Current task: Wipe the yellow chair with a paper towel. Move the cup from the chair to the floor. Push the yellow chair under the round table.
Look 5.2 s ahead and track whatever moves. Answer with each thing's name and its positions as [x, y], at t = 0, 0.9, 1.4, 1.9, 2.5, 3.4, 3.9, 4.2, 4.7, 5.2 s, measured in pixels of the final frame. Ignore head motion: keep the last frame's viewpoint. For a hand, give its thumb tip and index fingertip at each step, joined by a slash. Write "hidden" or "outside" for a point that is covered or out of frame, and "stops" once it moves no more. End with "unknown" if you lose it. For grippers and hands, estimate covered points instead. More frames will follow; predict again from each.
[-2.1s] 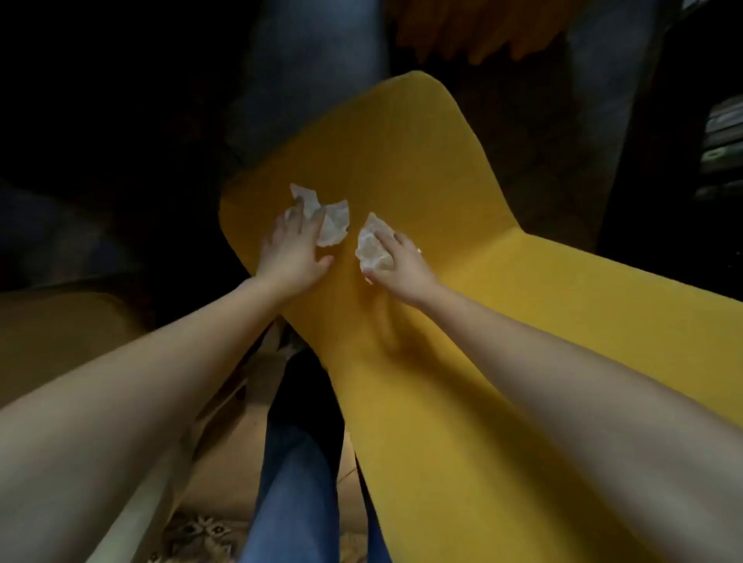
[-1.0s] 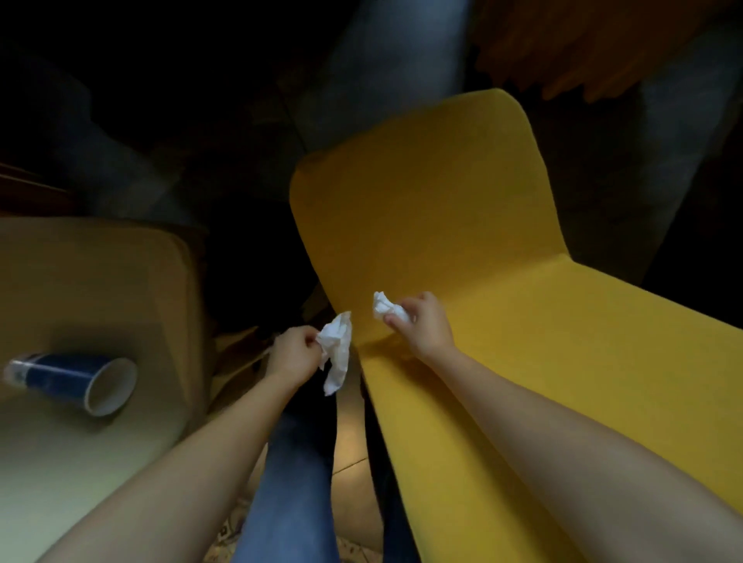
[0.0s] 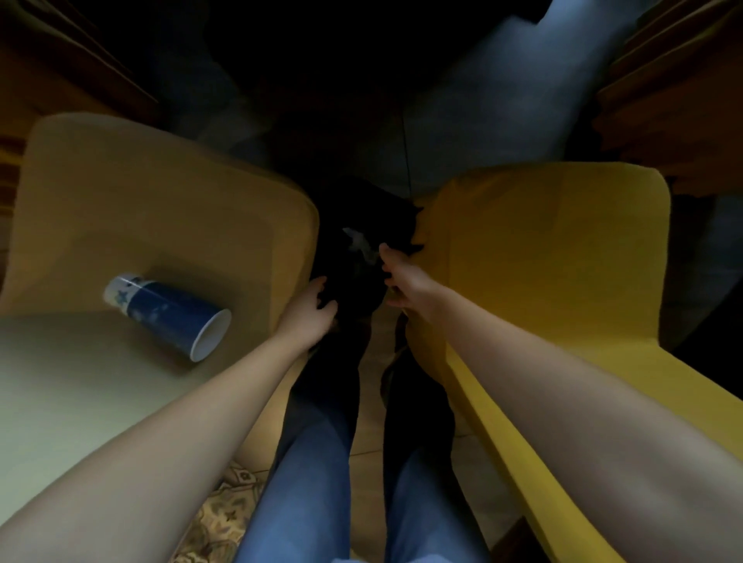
blue and white paper cup: [169, 316] [181, 315] [227, 327] [355, 286] hidden hidden hidden hidden hidden hidden
yellow covered chair: [557, 331] [557, 331] [557, 331] [557, 331] [557, 331] [557, 331] [557, 331] [557, 331] [571, 335] [581, 314]
left hand: [335, 296]/[326, 271] [117, 293]/[87, 276] [144, 314]/[151, 316] [301, 309]/[307, 314] [324, 284]/[320, 275] [538, 434]/[519, 367] outside outside outside outside
right hand: [380, 245]/[383, 251] [225, 329]/[241, 352] [248, 328]/[261, 329] [388, 268]/[382, 261] [399, 286]/[403, 249] [548, 429]/[561, 369] outside outside outside outside

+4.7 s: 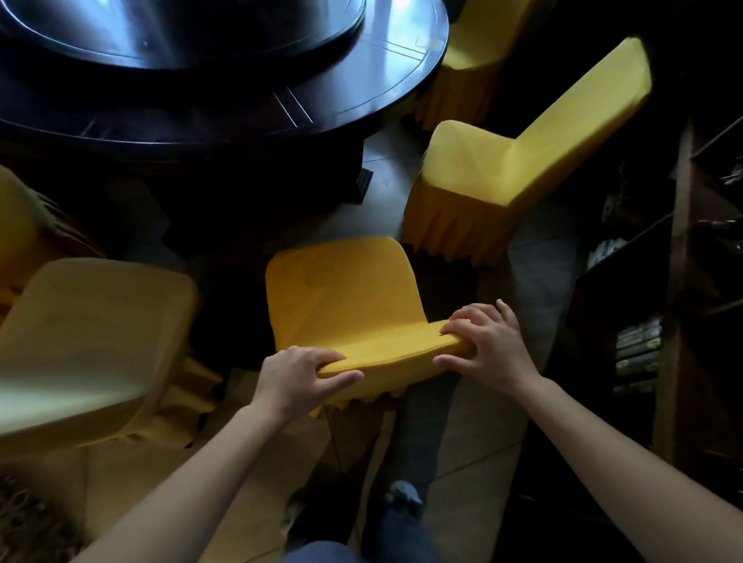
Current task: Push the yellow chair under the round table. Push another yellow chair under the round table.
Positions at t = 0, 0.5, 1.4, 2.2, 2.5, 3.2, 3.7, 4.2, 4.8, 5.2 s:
yellow covered chair: [360, 325] [355, 308] [344, 255] [341, 224] [337, 225] [334, 226] [424, 139] stops
left hand: [363, 370]/[346, 354] [359, 309]/[338, 303] [345, 201]/[321, 216] [330, 152]/[312, 173] [330, 159]/[311, 186] [338, 171]/[316, 191] [412, 141]/[393, 142] [556, 110]/[543, 87] [659, 79]/[652, 55] [648, 62]/[639, 44]
right hand: [433, 354]/[441, 331] [429, 293]/[429, 284] [396, 201]/[404, 199] [379, 154]/[385, 155] [378, 156]/[384, 158] [386, 159]/[388, 159] [439, 151]/[428, 136] [575, 128]/[575, 110] [672, 106]/[683, 91] [674, 73]/[684, 59]

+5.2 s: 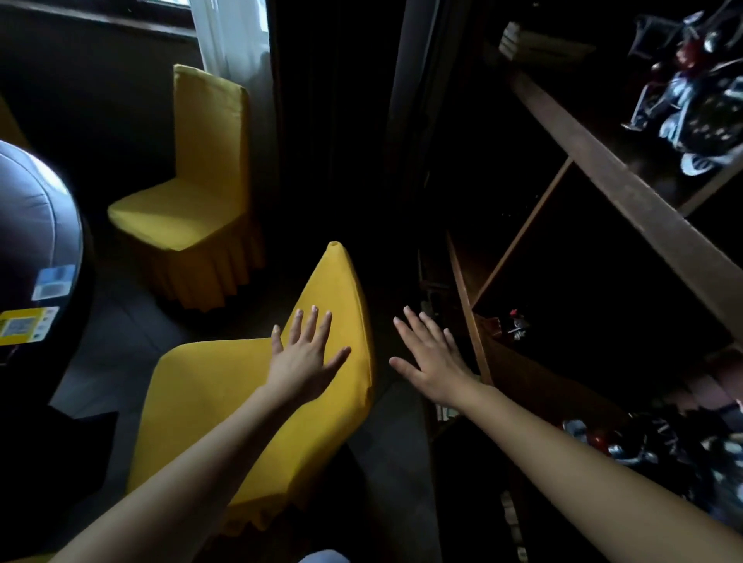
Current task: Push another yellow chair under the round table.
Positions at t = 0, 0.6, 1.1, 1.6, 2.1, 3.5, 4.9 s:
yellow covered chair: [267, 389] [267, 389] [267, 389] [284, 395] [293, 398] [157, 407] [132, 399]
left hand: [348, 345]/[328, 306] [269, 300]/[241, 277] [308, 299]/[259, 291] [380, 342]/[342, 354] [287, 340]/[266, 350] [169, 311]/[150, 352] [164, 227]/[125, 228]
right hand: [390, 356]/[396, 315] [337, 287]/[330, 255] [340, 297]/[305, 287] [360, 299]/[311, 295] [361, 300]/[339, 300] [178, 283]/[168, 286] [178, 234]/[156, 222]

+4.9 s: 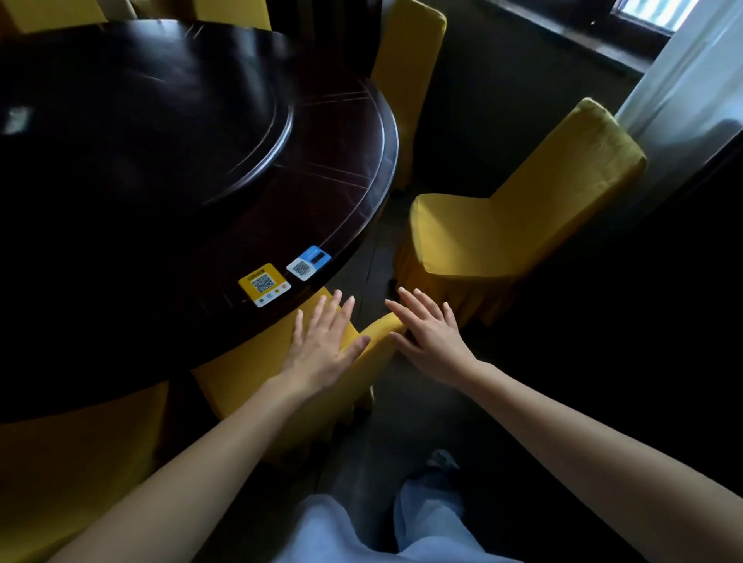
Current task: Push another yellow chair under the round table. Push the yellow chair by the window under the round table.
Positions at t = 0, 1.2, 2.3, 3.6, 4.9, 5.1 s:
yellow covered chair: [499, 232] [499, 232] [499, 232] [501, 224] [434, 224] [434, 223]
left hand: [369, 332]/[352, 291] [604, 232]/[587, 203] [610, 123]/[589, 116] [632, 145]/[608, 147] [542, 146]/[517, 149] [544, 145]/[518, 149]
right hand: [388, 331]/[386, 297] [602, 245]/[605, 219] [619, 131]/[619, 118] [626, 133]/[593, 135] [533, 142]/[509, 129] [534, 141]/[510, 130]

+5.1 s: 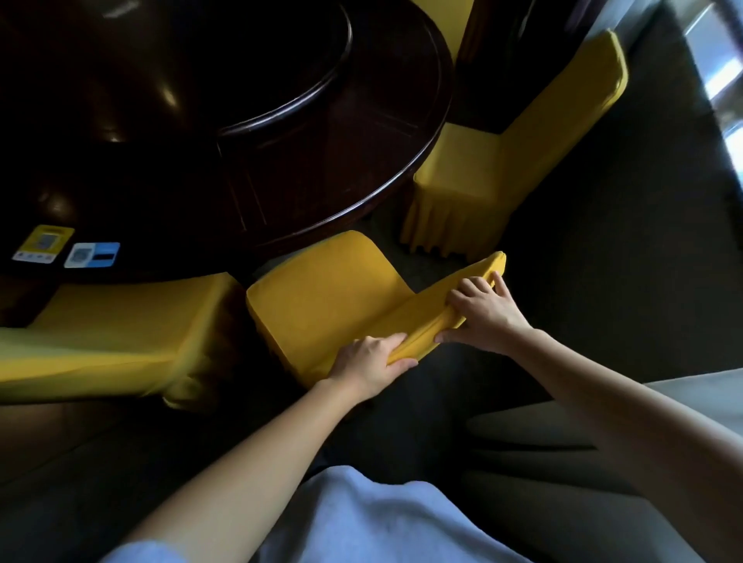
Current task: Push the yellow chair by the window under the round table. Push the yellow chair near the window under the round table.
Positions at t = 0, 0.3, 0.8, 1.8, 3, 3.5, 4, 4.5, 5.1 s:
yellow covered chair: [369, 319] [371, 329] [364, 325] [349, 320] [368, 242] stops
left hand: [415, 356]/[403, 327] [398, 382]/[383, 354] [384, 357]/[359, 340] [373, 335]/[339, 331] [410, 264]/[406, 246] [507, 180]/[497, 157] [577, 137]/[564, 116] [614, 70]/[600, 59] [639, 64]/[612, 71]
right hand: [432, 337]/[442, 294] [423, 372]/[440, 333] [435, 332]/[443, 301] [412, 311]/[418, 284] [431, 267]/[436, 238] [517, 190]/[526, 161] [597, 151]/[607, 126] [635, 72]/[643, 53] [640, 59]/[632, 38]

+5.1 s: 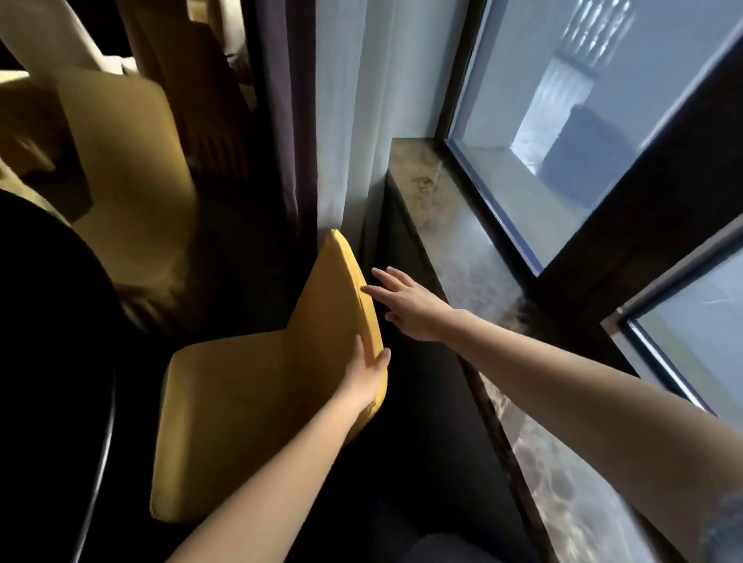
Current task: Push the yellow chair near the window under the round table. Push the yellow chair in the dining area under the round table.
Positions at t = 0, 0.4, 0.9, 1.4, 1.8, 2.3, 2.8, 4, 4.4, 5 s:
yellow covered chair: [290, 377] [294, 383] [298, 392] [246, 415] [214, 412] [206, 410] [215, 405] [214, 419] stops
left hand: [389, 342]/[359, 331] [374, 308]/[352, 311] [371, 326]/[351, 323] [290, 407]/[269, 403] [241, 399]/[221, 399] [223, 386]/[208, 389] [231, 389]/[207, 392] [239, 233]/[202, 230] [226, 204]/[197, 190] [176, 174]/[149, 171]
right hand: [387, 313]/[363, 282] [364, 299]/[337, 279] [368, 318]/[345, 291] [291, 386]/[265, 360] [245, 370]/[222, 350] [228, 361]/[205, 341] [228, 364]/[204, 328] [242, 242]/[225, 215] [229, 211]/[218, 185] [201, 181]/[195, 163]

